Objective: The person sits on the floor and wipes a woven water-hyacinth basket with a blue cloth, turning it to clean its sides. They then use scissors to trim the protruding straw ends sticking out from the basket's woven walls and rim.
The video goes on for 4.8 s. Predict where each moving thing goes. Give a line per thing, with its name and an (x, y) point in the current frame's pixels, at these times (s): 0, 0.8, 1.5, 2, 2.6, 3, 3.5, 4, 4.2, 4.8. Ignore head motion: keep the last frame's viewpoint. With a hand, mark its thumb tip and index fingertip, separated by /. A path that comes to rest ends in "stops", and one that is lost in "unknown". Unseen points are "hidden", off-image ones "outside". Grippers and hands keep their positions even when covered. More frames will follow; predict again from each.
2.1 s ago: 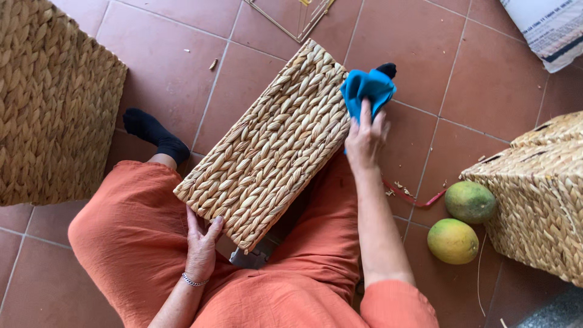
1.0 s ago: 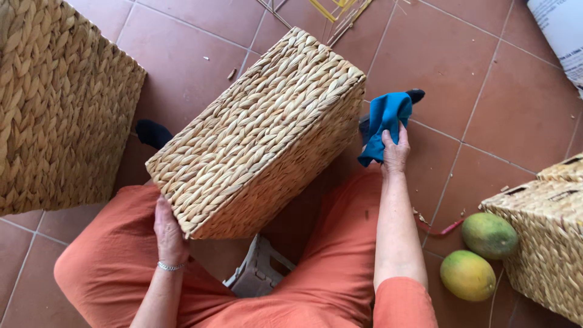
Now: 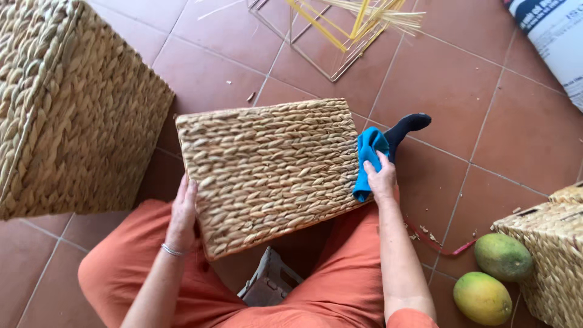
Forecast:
small woven water-hyacinth basket: (271, 173) (270, 175) (277, 176) (275, 175) (272, 175) (285, 175) (273, 175) (277, 171) stops
blue cloth: (370, 158) (365, 154) (272, 188) (316, 167) (368, 126) (179, 162) (378, 128) (270, 212) (295, 215) (286, 221)
left hand: (193, 181)/(193, 166) (199, 196)/(204, 180) (194, 198)/(202, 183) (192, 195)/(205, 181) (200, 197)/(204, 181) (200, 201)/(203, 184) (198, 201)/(203, 184) (203, 195)/(199, 181) (238, 217)/(232, 205) (278, 218)/(279, 201)
right hand: (364, 160)/(376, 147) (360, 172)/(359, 154) (287, 207)/(276, 196) (315, 193)/(314, 177) (359, 143)/(367, 127) (201, 183)/(183, 169) (365, 144)/(375, 125) (274, 232)/(274, 211) (315, 215)/(304, 197) (299, 234)/(299, 204)

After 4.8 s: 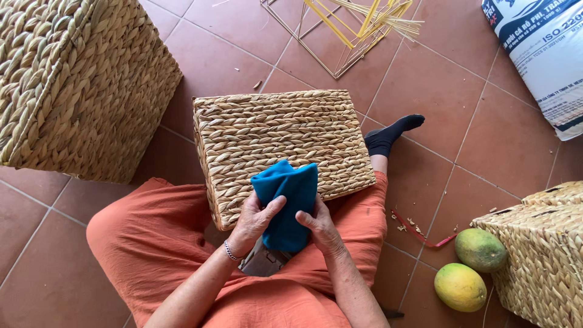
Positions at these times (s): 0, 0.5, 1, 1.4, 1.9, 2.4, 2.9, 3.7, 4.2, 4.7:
blue cloth: (287, 202) (285, 210) (282, 215) (282, 219) (286, 228) (261, 209) (260, 227) (364, 175) (291, 191) (267, 194)
left hand: (280, 199)/(280, 185) (272, 200)/(277, 189) (258, 188)/(278, 184) (267, 195)/(277, 184) (270, 206)/(272, 199) (264, 210)/(264, 200) (260, 212)/(252, 196) (194, 194)/(199, 185) (206, 197)/(213, 183) (231, 205)/(205, 183)
right hand: (300, 214)/(299, 189) (314, 202)/(312, 183) (312, 199)/(329, 181) (304, 205)/(298, 191) (305, 205)/(284, 205) (267, 220)/(275, 206) (262, 240)/(271, 201) (355, 181)/(373, 170) (299, 207)/(307, 187) (266, 222)/(282, 199)

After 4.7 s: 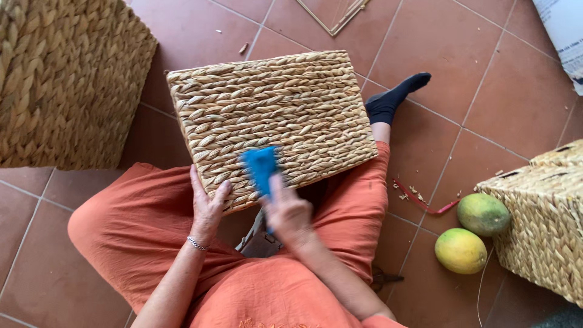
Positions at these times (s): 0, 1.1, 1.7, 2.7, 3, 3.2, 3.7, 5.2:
small woven water-hyacinth basket: (271, 126) (272, 129) (276, 130) (272, 136) (273, 138) (271, 140) (282, 102) (284, 130)
blue cloth: (261, 170) (289, 128) (205, 106) (267, 159) (369, 107) (362, 99) (411, 94) (391, 76)
left hand: (225, 184)/(195, 162) (213, 182)/(197, 164) (224, 192)/(199, 170) (178, 99)/(161, 98) (196, 100)/(168, 90) (195, 96)/(183, 90) (178, 125)/(170, 108) (216, 161)/(208, 154)
right hand: (263, 199)/(277, 175) (297, 145)/(304, 132) (218, 134)/(227, 127) (283, 176)/(290, 160) (367, 110)/(383, 106) (362, 95)/(365, 100) (413, 96)/(404, 89) (376, 92)/(390, 91)

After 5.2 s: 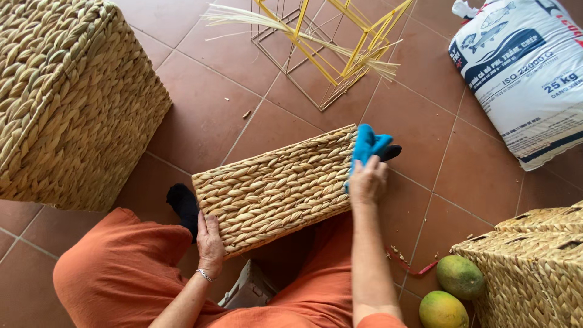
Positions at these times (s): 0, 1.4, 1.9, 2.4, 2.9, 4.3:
small woven water-hyacinth basket: (278, 188) (283, 187) (282, 189) (284, 187) (284, 187) (305, 174)
blue cloth: (368, 149) (299, 200) (246, 218) (367, 181) (219, 236) (345, 201)
left hand: (211, 212)/(203, 205) (196, 215)/(211, 207) (195, 214)/(210, 209) (198, 213)/(212, 206) (194, 220)/(207, 212) (238, 206)/(245, 210)
right hand: (356, 161)/(368, 162) (307, 218)/(314, 211) (262, 242)/(261, 240) (364, 192)/(378, 185) (242, 251)/(240, 236) (349, 219)/(367, 202)

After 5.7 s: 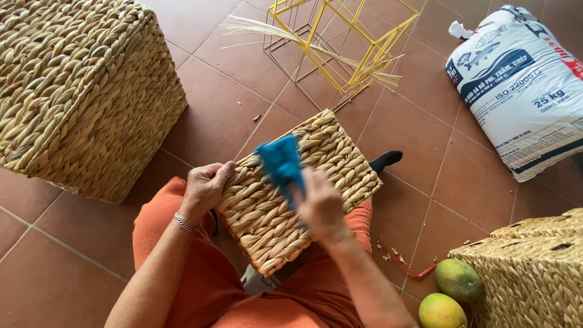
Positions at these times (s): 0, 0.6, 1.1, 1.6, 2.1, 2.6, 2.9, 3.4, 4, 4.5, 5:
small woven water-hyacinth basket: (293, 191) (294, 181) (285, 196) (290, 192) (291, 187) (281, 193) (287, 182) (280, 192) (279, 189) (272, 190) (268, 191)
blue cloth: (282, 164) (220, 219) (336, 148) (290, 179) (245, 210) (359, 151) (222, 203) (351, 133) (251, 207) (276, 192) (369, 166)
left hand: (230, 165)/(236, 174) (219, 160)/(225, 170) (229, 167)/(234, 169) (227, 166)/(231, 168) (218, 162)/(221, 166) (219, 164)/(223, 167) (204, 164)/(209, 167) (213, 166)/(215, 169) (204, 163)/(207, 166) (195, 162)/(199, 165) (198, 164)/(201, 170)
right hand: (292, 185)/(303, 174) (240, 248)/(244, 228) (328, 164)/(342, 162) (298, 204)/(311, 197) (264, 236)/(268, 226) (352, 164)/(366, 166) (241, 232)/(242, 224) (349, 143)/(363, 144) (264, 228)/(278, 225) (287, 217)/(294, 209) (369, 182)/(381, 177)

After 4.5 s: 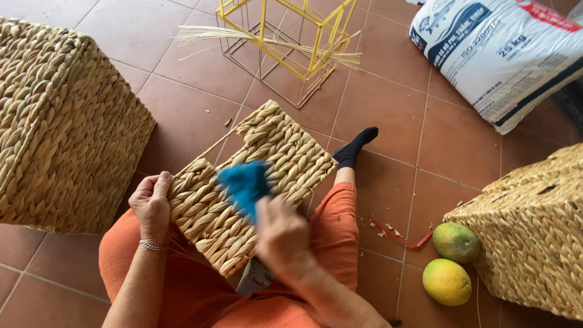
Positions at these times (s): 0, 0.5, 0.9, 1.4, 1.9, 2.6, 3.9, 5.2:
small woven water-hyacinth basket: (250, 187) (246, 189) (233, 202) (249, 196) (268, 181) (262, 205) (264, 191) (251, 177)
blue cloth: (244, 187) (336, 144) (319, 162) (327, 194) (253, 219) (311, 157) (272, 180) (349, 168)
left hand: (164, 174)/(169, 177) (167, 176)/(172, 181) (207, 139)/(208, 141) (211, 137)/(222, 145) (193, 188)/(198, 197) (200, 207)/(199, 209) (192, 192)/(190, 197) (175, 163)/(169, 170)
right hand: (260, 210)/(265, 201) (340, 159)/(351, 153) (329, 167)/(320, 160) (339, 206)/(330, 196) (263, 232)/(266, 216) (300, 175)/(313, 171) (289, 195)/(289, 184) (348, 165)/(345, 165)

